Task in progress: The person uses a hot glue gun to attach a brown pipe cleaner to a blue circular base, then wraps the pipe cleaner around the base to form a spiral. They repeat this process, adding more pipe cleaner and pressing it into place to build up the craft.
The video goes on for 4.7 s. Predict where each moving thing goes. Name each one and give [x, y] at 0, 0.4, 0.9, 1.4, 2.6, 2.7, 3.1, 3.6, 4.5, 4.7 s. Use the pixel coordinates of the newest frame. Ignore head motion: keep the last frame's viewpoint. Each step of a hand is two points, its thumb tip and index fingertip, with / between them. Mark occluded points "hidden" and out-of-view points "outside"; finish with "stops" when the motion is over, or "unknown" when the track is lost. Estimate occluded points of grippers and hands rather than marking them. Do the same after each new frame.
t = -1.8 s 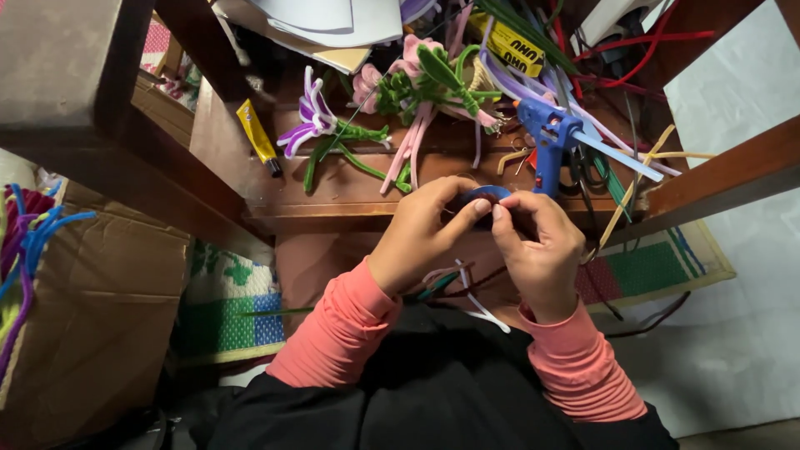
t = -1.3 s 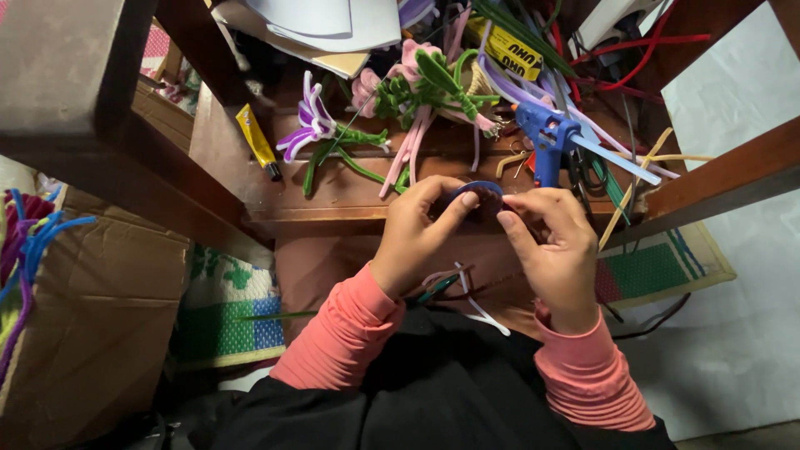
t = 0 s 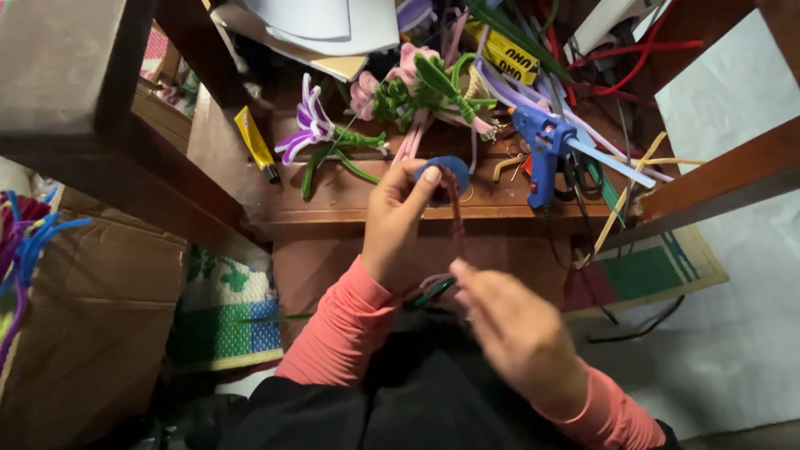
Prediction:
blue circular base: [446, 174] [459, 184] [462, 194] [467, 197] [485, 220] [485, 220] [488, 220] [489, 222] [486, 220] [485, 218]
brown twisted pipe cleaner: [458, 228] [481, 227] [491, 249] [497, 248] [511, 262] [511, 262] [513, 267] stops
blue hot glue gun: [544, 138] [544, 138] [544, 134] [583, 210] [568, 271] [568, 271] [568, 277] [571, 282] stops
left hand: [434, 172]/[442, 179] [446, 184]/[454, 187] [450, 193]/[454, 187] [450, 196]/[454, 192] [470, 223]/[474, 221] [470, 224]/[475, 222] [469, 225]/[473, 223] [470, 228]/[475, 225] [463, 220]/[467, 223] [462, 218]/[465, 220]
right hand: [467, 304]/[461, 267] [483, 291]/[489, 271] [525, 164]/[573, 148] [567, 238]/[565, 220] [540, 284]/[573, 267] [537, 281]/[586, 313] [536, 292]/[577, 266] [533, 288]/[549, 294] [537, 296]/[547, 305] [537, 298]/[553, 309]

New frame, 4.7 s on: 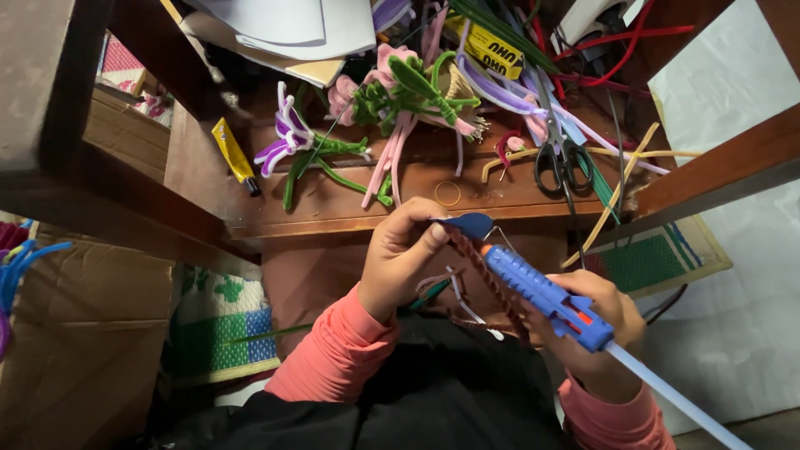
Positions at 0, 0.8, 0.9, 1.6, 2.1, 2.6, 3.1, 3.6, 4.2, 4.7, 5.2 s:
blue circular base: [466, 225] [426, 201] [425, 201] [428, 208] [441, 211] [450, 212] [452, 212] [448, 213] [444, 203] [458, 206] [459, 205]
brown twisted pipe cleaner: [492, 279] [476, 241] [474, 242] [474, 233] [462, 229] [463, 228] [462, 225] [456, 228] [452, 217] [458, 213] [467, 217]
blue hot glue gun: [549, 297] [535, 145] stops
left hand: [442, 227]/[446, 228] [417, 212]/[425, 209] [414, 213]/[419, 209] [427, 215]/[427, 209] [436, 221]/[436, 212] [442, 224]/[442, 215] [442, 224]/[441, 215] [451, 220]/[449, 204] [440, 212]/[438, 202] [411, 201]/[432, 181] [454, 219]/[452, 208]
right hand: [523, 306]/[541, 316] [521, 164]/[551, 156] [522, 158]/[554, 149] [538, 205]/[546, 201] [459, 240]/[475, 221] [466, 233]/[482, 230] [463, 226]/[475, 225] [465, 226]/[476, 221] [463, 221]/[471, 214] [476, 211]/[484, 209] [475, 219]/[485, 214]

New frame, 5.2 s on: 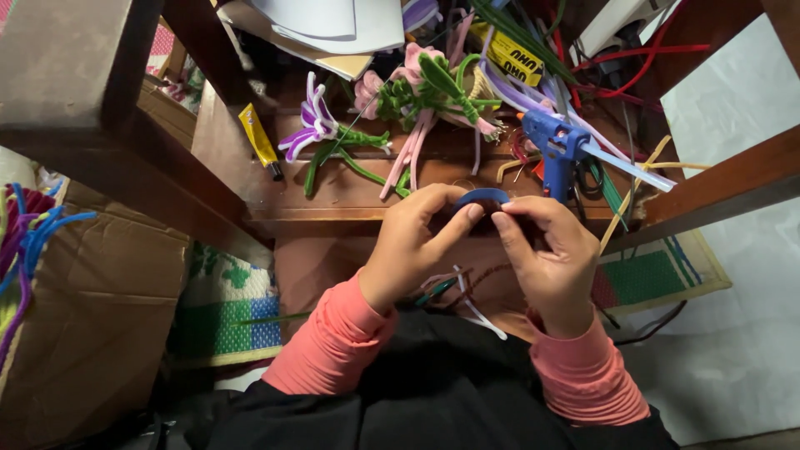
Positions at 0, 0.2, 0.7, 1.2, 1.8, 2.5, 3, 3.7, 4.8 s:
blue circular base: [481, 199] [484, 199] [492, 201] [493, 215] [483, 213] [491, 205] [494, 205] [482, 199] [480, 204]
brown twisted pipe cleaner: [488, 210] [491, 210] [495, 214] [498, 222] [493, 233] [495, 223] [496, 209] [491, 210] [482, 217]
left hand: [476, 211]/[474, 202] [481, 211]/[480, 202] [484, 219]/[483, 209] [422, 190]/[412, 144] [489, 222]/[492, 207] [490, 210]/[491, 204] [444, 178]/[470, 179] [477, 211]/[478, 191] [475, 220]/[477, 188]
right hand: [496, 213]/[506, 208] [506, 211]/[514, 209] [509, 212]/[520, 213] [509, 217]/[519, 215] [500, 219]/[501, 216] [507, 219]/[517, 209] [515, 201]/[521, 201] [495, 226]/[510, 199] [492, 229]/[501, 210]

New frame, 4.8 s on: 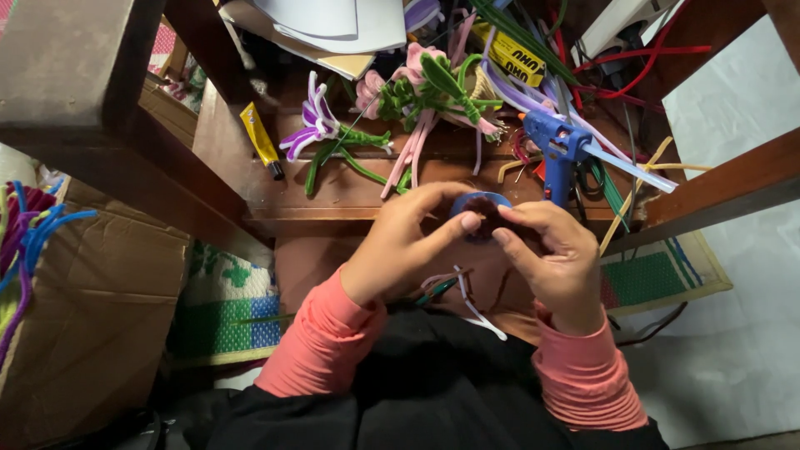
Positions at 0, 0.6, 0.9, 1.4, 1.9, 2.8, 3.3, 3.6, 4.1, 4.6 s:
blue circular base: [481, 205] [492, 195] [497, 196] [497, 205] [496, 206] [490, 200] [482, 202] [475, 203] [474, 198] [479, 197]
left hand: [477, 221]/[479, 189] [480, 203]/[477, 193] [475, 201]/[484, 193] [485, 209]/[485, 202] [490, 217]/[495, 209] [489, 208]/[482, 203] [490, 209]/[488, 199] [486, 209]/[482, 200] [485, 202]/[481, 196] [484, 201]/[481, 196]
right hand: [493, 230]/[503, 212] [504, 208]/[508, 205] [502, 211]/[509, 206] [506, 214]/[511, 206] [503, 214]/[506, 210] [519, 214]/[515, 205] [496, 217]/[500, 205] stops

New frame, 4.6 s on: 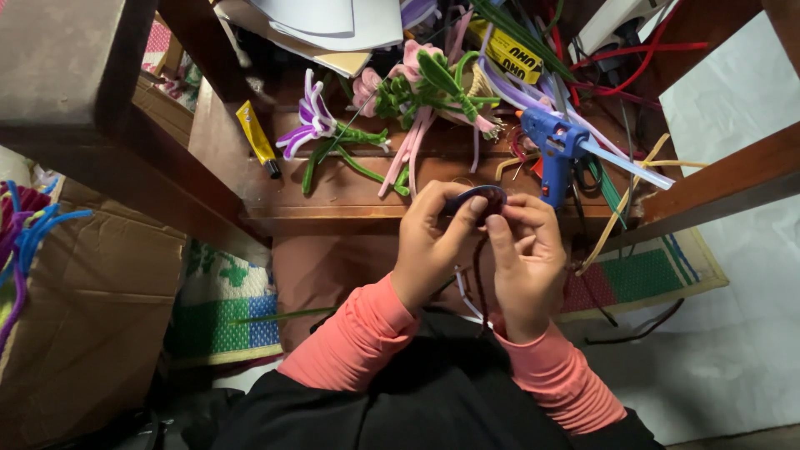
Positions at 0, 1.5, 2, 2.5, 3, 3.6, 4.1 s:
blue circular base: [475, 196] [496, 204] [496, 202] [497, 202] [498, 201] [496, 203] [495, 209]
brown twisted pipe cleaner: [488, 212] [502, 220] [502, 218] [503, 218] [502, 218] [497, 227] [500, 232]
left hand: [480, 200]/[478, 195] [489, 209]/[490, 202] [488, 206]/[488, 198] [490, 206]/[489, 198] [489, 205]/[488, 197] [495, 210]/[492, 200] [503, 218]/[502, 201]
right hand: [497, 216]/[503, 212] [519, 220]/[527, 207] [519, 215]/[524, 211] [525, 215]/[527, 211] [521, 217]/[522, 213] [509, 216]/[518, 212] [513, 215]/[512, 214]

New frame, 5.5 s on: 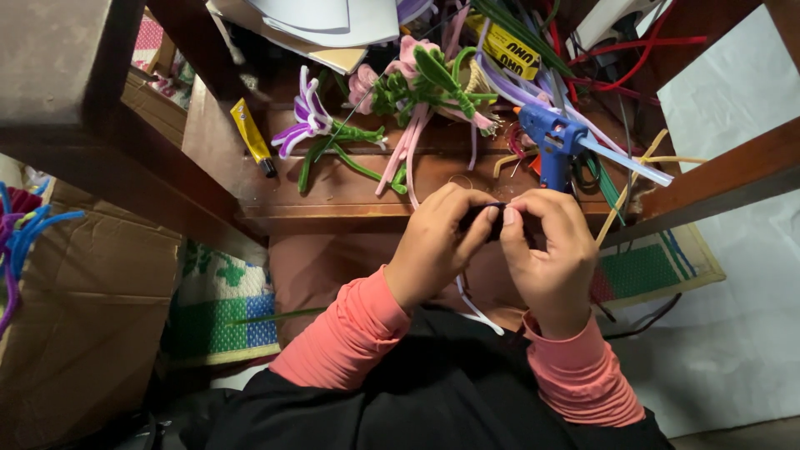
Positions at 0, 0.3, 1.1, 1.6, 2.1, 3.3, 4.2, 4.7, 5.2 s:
blue circular base: [489, 209] [488, 206] [486, 206] [483, 207] [482, 207] [488, 202] [488, 200] [512, 193] [502, 195]
brown twisted pipe cleaner: [494, 225] [492, 224] [490, 225] [489, 225] [472, 218] [480, 211] [494, 222] [513, 198] [502, 202]
left hand: [495, 212]/[495, 201] [491, 210]/[493, 200] [492, 210]/[492, 196] [490, 211]/[491, 196] [495, 213]/[493, 197] [499, 208]/[496, 190] [489, 210]/[496, 182] [454, 211]/[447, 184] [462, 202]/[458, 180]
right hand: [512, 206]/[515, 210] [510, 204]/[510, 208] [500, 208]/[505, 198] [502, 209]/[503, 208] [506, 207]/[505, 208] [509, 202]/[508, 203] [508, 202]/[510, 201] [538, 189]/[541, 189] [527, 189]/[530, 188]

